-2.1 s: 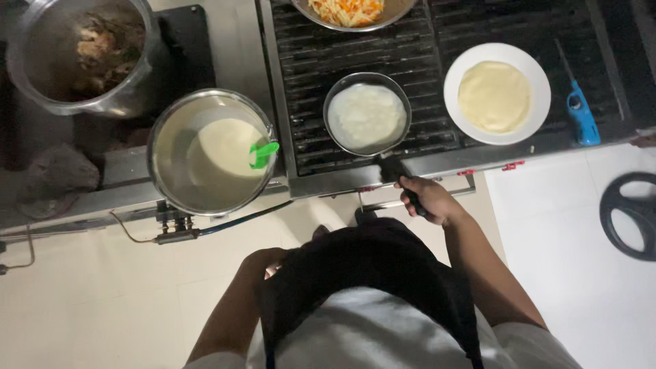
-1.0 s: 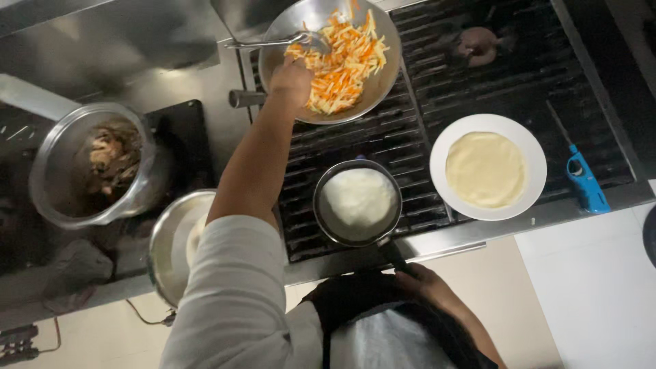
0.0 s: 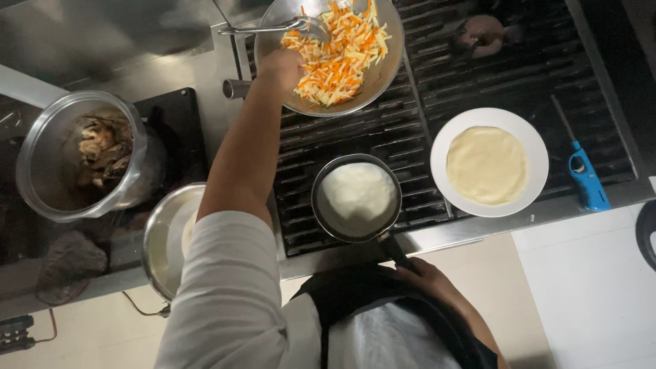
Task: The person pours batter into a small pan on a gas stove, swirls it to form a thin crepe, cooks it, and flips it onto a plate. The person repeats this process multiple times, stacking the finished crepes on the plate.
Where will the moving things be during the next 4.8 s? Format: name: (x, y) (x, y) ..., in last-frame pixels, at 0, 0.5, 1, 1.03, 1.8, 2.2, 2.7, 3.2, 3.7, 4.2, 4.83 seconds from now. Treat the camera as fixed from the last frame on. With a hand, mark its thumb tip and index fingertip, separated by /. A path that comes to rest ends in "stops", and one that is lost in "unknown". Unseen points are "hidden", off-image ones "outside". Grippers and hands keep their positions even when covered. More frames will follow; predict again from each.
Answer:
left hand: (306, 72)/(300, 64) (315, 204)/(324, 194) outside outside outside outside (331, 329)/(332, 316) (325, 311)/(323, 307) (320, 310)/(320, 305) (301, 314)/(294, 313) (301, 307)/(294, 305)
right hand: (400, 270)/(399, 270) (397, 264)/(395, 265) (394, 258)/(393, 261) (395, 257)/(394, 261) (388, 262)/(393, 265) (388, 261)/(396, 267) (390, 262)/(397, 268) (395, 262)/(400, 267) (393, 261)/(400, 268) stops

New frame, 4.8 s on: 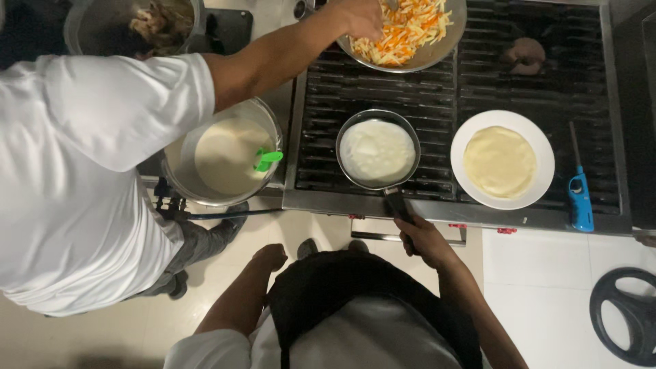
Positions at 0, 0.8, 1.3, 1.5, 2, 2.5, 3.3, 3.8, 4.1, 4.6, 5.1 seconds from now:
small black frying pan: (378, 150) (378, 148) (377, 146) (377, 146) (382, 149) (395, 146) (394, 138) (397, 141) (398, 141) (377, 144) (378, 148)
left hand: (288, 255)/(281, 253) (280, 261)/(277, 259) (280, 259)/(276, 257) (281, 259)/(275, 258) (282, 265)/(279, 264) (295, 266)/(291, 264) (297, 263)/(292, 266) (297, 260)/(291, 265) (298, 258)/(290, 265) (286, 260)/(277, 262) (280, 262)/(271, 261)
right hand: (399, 219)/(401, 228) (405, 214)/(396, 222) (404, 212)/(395, 220) (403, 212)/(395, 219) (404, 216)/(398, 222) (410, 207)/(410, 209) (407, 196)/(403, 210) (413, 201)/(409, 210) (417, 203)/(412, 213) (397, 214)/(399, 221) (396, 219)/(390, 223)

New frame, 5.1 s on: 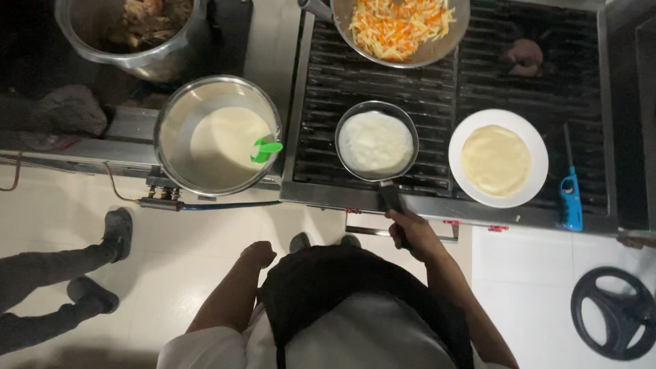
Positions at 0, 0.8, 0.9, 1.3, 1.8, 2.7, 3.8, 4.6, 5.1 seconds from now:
small black frying pan: (377, 141) (377, 140) (377, 140) (378, 138) (378, 138) (541, 128) (504, 150) (506, 153) (510, 159)
thin cooked crepe: (376, 144) (376, 144) (376, 144) (376, 144) (376, 144) (540, 125) hidden hidden hidden
right hand: (392, 212)/(387, 216) (393, 209)/(388, 214) (393, 209)/(388, 214) (394, 209)/(389, 212) (394, 208)/(390, 212) (509, 208)/(510, 208) (494, 223)/(518, 213) (495, 225)/(517, 215) (496, 230)/(518, 224)

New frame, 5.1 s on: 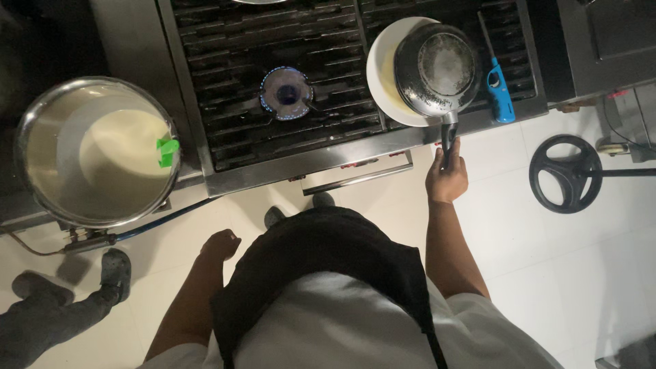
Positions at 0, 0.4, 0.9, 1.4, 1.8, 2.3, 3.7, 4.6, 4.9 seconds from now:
small black frying pan: (437, 70) (438, 71) (404, 36) (301, 79) (294, 77) stops
green plastic measuring scoop: (167, 150) (167, 150) (167, 150) (167, 150) (167, 150) (167, 150) (159, 136) (135, 165) (151, 143)
left hand: (241, 238)/(235, 237) (240, 239)/(233, 238) (244, 236)/(236, 235) (241, 252)/(233, 257) (233, 260)/(225, 266) (162, 231)/(170, 229) (127, 209)/(130, 209) (133, 218)/(139, 213) (162, 215)/(170, 212)
right hand: (439, 151)/(458, 138) (441, 152)/(460, 139) (404, 147)/(403, 151) (326, 159)/(332, 163) (324, 160)/(347, 139) (222, 154)/(226, 127) (182, 148)/(186, 145) (156, 152)/(157, 154) (176, 136)/(177, 141)

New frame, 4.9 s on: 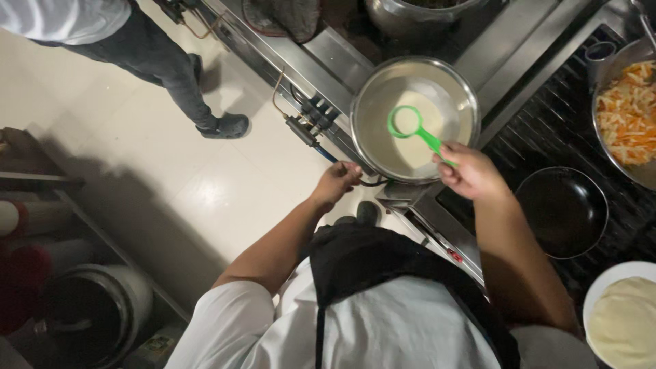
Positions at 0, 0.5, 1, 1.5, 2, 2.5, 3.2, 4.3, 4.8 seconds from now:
small black frying pan: (561, 212) (561, 212) (561, 212) (561, 212) (560, 207) (561, 207) (560, 210) (578, 250) (596, 254)
green plastic measuring scoop: (419, 130) (449, 153) (530, 196) (573, 229) (589, 225) (562, 186) (448, 159) stops
left hand: (359, 169)/(358, 170) (379, 192)/(378, 195) (428, 268)/(426, 263) (513, 301)/(501, 299) (519, 293)/(506, 295) (505, 297)/(499, 291) (489, 300)/(499, 298) (469, 253)/(472, 252) (486, 219)/(488, 220)
right hand: (443, 148)/(436, 149) (472, 179)/(468, 182) (545, 229)/(539, 232) (576, 253)/(565, 250) (583, 250)/(587, 241) (557, 219)/(559, 208) (502, 267)/(525, 272) (559, 329)/(553, 350) (578, 339)/(571, 353)

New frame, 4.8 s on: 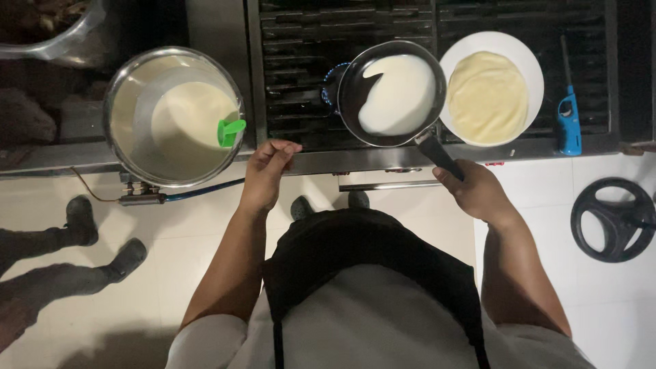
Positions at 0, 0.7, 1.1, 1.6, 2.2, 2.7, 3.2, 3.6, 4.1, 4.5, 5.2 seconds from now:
small black frying pan: (392, 94) (391, 80) (393, 64) (386, 71) (387, 105) (385, 77) (406, 48) (387, 71) (366, 90) (359, 130) (405, 138)
left hand: (289, 149)/(293, 148) (286, 147)/(288, 147) (283, 147)/(286, 148) (281, 146)/(284, 147) (280, 147)/(285, 150) (278, 146)/(281, 149) (279, 146)/(282, 149) (278, 146)/(281, 148) (277, 146)/(280, 150) stops
right hand: (437, 170)/(451, 180) (425, 166)/(438, 170) (426, 162)/(436, 164) (429, 167)/(438, 172) (437, 177)/(449, 187) (427, 169)/(432, 180) (436, 159)/(442, 160) (425, 171)/(429, 181) (420, 179)/(422, 191) (423, 192)/(424, 204) (481, 191)/(496, 191)

